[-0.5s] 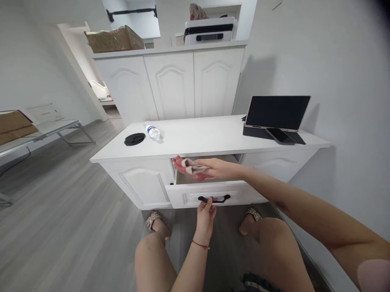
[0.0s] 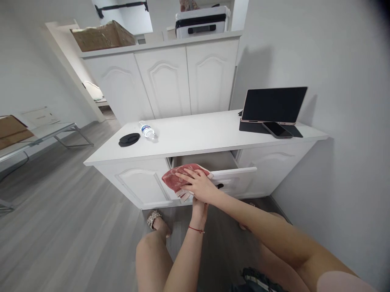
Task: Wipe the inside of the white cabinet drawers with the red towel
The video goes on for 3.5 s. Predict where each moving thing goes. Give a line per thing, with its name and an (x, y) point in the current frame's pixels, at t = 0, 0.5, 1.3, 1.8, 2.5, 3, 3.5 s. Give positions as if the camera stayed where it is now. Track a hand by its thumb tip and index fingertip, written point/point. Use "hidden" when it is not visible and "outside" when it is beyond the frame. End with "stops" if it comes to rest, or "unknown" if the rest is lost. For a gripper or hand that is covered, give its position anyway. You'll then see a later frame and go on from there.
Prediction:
red towel: (183, 178) (219, 172) (237, 187) (205, 201) (182, 186) (217, 187) (249, 188)
left hand: (205, 191)/(203, 188) (207, 188)/(203, 196) (208, 187)/(205, 191) (189, 214)/(186, 213) (187, 223)/(184, 226) (202, 193)/(200, 195) (208, 185)/(202, 189)
right hand: (190, 191)/(180, 190) (223, 187)/(213, 184) (232, 196)/(232, 187) (201, 199)/(198, 193) (199, 185)/(193, 178) unknown

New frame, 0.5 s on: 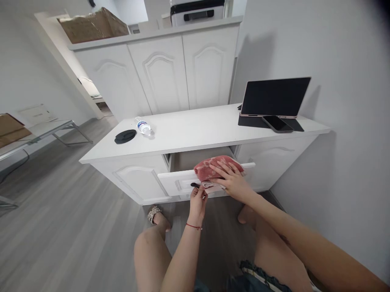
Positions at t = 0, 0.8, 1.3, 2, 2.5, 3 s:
red towel: (216, 169) (235, 183) (202, 197) (178, 183) (215, 184) (247, 184)
left hand: (204, 185)/(200, 193) (205, 184)/(202, 187) (185, 211)/(182, 210) (184, 220)/(181, 223) (199, 190)/(197, 191) (205, 182)/(199, 186)
right hand: (220, 184)/(210, 181) (229, 192)/(230, 183) (199, 196)/(195, 190) (195, 181)/(190, 174) unknown

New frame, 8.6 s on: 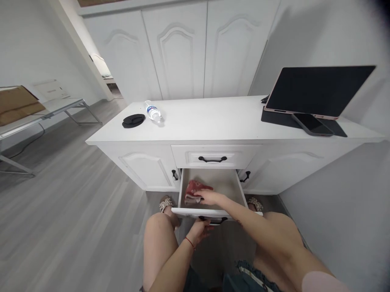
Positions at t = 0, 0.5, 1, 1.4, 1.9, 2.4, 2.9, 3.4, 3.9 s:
red towel: (196, 192) (196, 194) (196, 178) (206, 180) (220, 182) (217, 199) (211, 195) (204, 190) (195, 184)
white drawer with black handle: (213, 216) (213, 215) (211, 218) (211, 216) (213, 215) (212, 216) (213, 216) (211, 214) (212, 199)
left hand: (211, 221)/(209, 219) (211, 221)/(209, 218) (212, 222)/(210, 217) (211, 222)/(209, 217) (210, 221)/(209, 217) (210, 221)/(209, 217) (211, 221)/(209, 217) (212, 219)/(209, 217) (209, 200)/(208, 199)
right hand: (201, 203)/(194, 195) (200, 211)/(190, 198) (195, 183)/(190, 177) unknown

